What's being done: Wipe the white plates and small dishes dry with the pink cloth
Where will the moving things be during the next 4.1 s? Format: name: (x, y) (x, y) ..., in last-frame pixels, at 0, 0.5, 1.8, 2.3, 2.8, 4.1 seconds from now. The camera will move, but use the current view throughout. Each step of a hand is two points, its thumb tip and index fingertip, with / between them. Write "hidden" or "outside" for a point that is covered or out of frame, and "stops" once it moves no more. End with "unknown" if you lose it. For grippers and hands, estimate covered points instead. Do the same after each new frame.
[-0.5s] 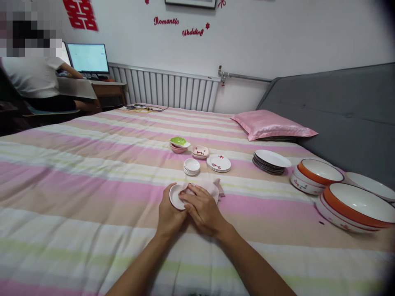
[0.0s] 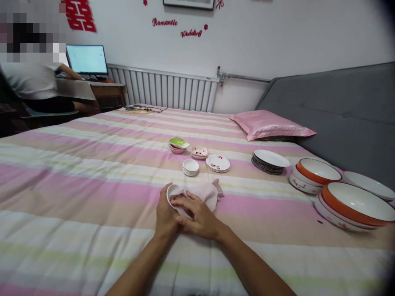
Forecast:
small white dish: (174, 197) (175, 196) (263, 172) (283, 181) (280, 185) (280, 185)
pink cloth: (202, 195) (212, 193) (211, 193) (209, 193) (208, 194) (203, 194)
left hand: (188, 205)/(173, 185) (185, 201)/(170, 186) (202, 207)/(195, 187) (201, 206)/(193, 187) (202, 208)/(195, 188) (184, 205)/(191, 191)
right hand: (177, 219)/(170, 203) (184, 204)/(183, 187) (260, 173)/(256, 174) (278, 175)/(274, 177) unknown

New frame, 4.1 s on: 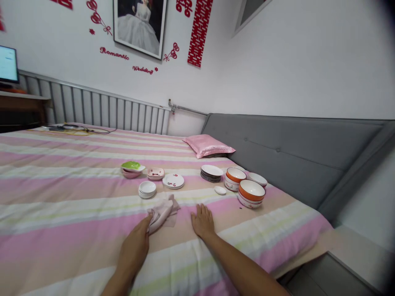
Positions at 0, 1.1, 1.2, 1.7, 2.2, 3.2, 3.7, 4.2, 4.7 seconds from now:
small white dish: (147, 187) (145, 191) (145, 191) (108, 222) (126, 229) (137, 235) (121, 230) (130, 233) (119, 239)
pink cloth: (162, 213) (150, 223) (149, 224) (158, 209) (155, 224) (159, 211) (153, 203) (146, 211) (138, 219)
left hand: (144, 230)/(151, 215) (149, 236)/(145, 217) (145, 231)/(144, 216) (94, 221)/(110, 216) (118, 220)/(127, 217) (132, 221)/(147, 219) (112, 219)/(129, 210) (117, 223)/(135, 217) (113, 225)/(122, 227)
right hand: (194, 213)/(198, 205) (141, 195)/(144, 188) (141, 194)/(143, 189) (113, 227)/(110, 227) (153, 218)/(144, 211) (163, 192)/(166, 199) (170, 184)/(168, 189) unknown

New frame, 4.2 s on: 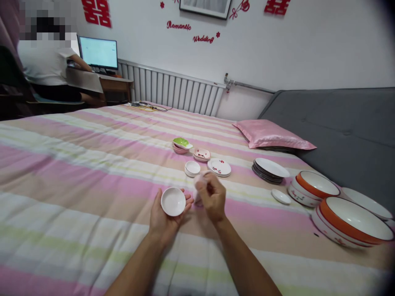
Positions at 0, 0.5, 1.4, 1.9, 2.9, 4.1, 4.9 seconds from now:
small white dish: (173, 201) (164, 204) (171, 208) (167, 205) hidden (176, 195) (176, 195)
pink cloth: (192, 189) (183, 196) (205, 203) (202, 205) (201, 205) (191, 214) (190, 214)
left hand: (164, 189)/(180, 190) (161, 190)/(168, 196) (170, 191)/(176, 192) (167, 191)/(174, 199) (175, 193)/(179, 195) (181, 199)/(174, 186) (178, 198)/(170, 187)

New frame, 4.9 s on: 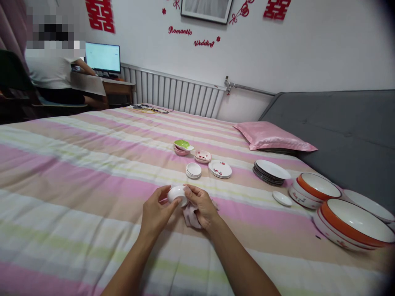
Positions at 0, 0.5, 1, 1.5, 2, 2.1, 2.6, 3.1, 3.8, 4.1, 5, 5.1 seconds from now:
small white dish: (178, 196) (179, 191) (176, 188) (175, 190) (176, 191) (175, 191) (176, 188) (176, 190) (179, 195) (179, 195) (177, 187) (177, 187)
left hand: (180, 199)/(172, 188) (180, 194)/(180, 190) (170, 190)/(166, 180) (171, 191)/(170, 178) (172, 192)/(169, 182) (173, 192)/(169, 184) (173, 192)/(168, 181) (174, 194)/(171, 180) (173, 202)/(181, 189) (178, 199)/(176, 186) (174, 191)/(172, 187) (174, 191)/(173, 188)
right hand: (186, 190)/(184, 185) (193, 183)/(187, 181) (188, 189)/(190, 186) (184, 195)/(186, 192) (186, 192)/(191, 189) (187, 192)/(190, 188) (187, 192)/(190, 189) (186, 192)/(189, 189) (180, 199)/(181, 197) (184, 194)/(186, 193) (185, 193)/(191, 193) (186, 193)/(191, 193)

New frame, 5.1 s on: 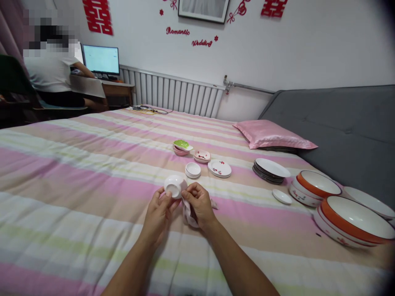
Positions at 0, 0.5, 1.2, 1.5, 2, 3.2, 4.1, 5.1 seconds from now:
small white dish: (175, 187) (176, 192) (175, 191) (176, 192) (176, 193) (176, 194) (178, 192) (176, 195)
pink cloth: (189, 213) (191, 215) (189, 214) (190, 213) (190, 215) (209, 205) (189, 216) (188, 218)
left hand: (172, 191)/(171, 188) (177, 198)/(171, 181) (175, 195)/(170, 183) (176, 197)/(172, 184) (174, 198)/(173, 186) (176, 200)/(176, 187) (180, 198)/(176, 190) (176, 201)/(173, 184)
right hand: (183, 192)/(189, 193) (184, 193)/(186, 186) (184, 193)/(180, 187) (187, 191)/(184, 185) (184, 191)/(186, 185) (184, 194)/(179, 193) (188, 190)/(185, 193) (184, 195)/(184, 201)

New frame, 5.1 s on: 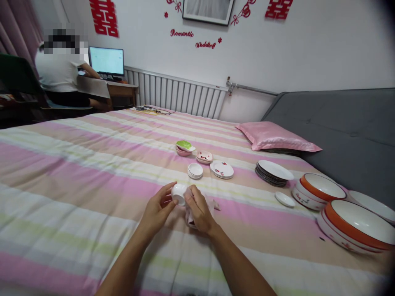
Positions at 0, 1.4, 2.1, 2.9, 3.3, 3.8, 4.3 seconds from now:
left hand: (180, 200)/(177, 183) (178, 194)/(175, 190) (177, 194)/(176, 196) (183, 203)/(179, 190) (185, 200)/(181, 196) (179, 194)/(180, 197) (181, 197)/(176, 188)
right hand: (187, 194)/(187, 201) (193, 189)/(186, 190) (187, 192)/(184, 186) (185, 193)/(187, 195) (191, 188)/(188, 191) (189, 190)/(183, 190) (191, 189)/(184, 191)

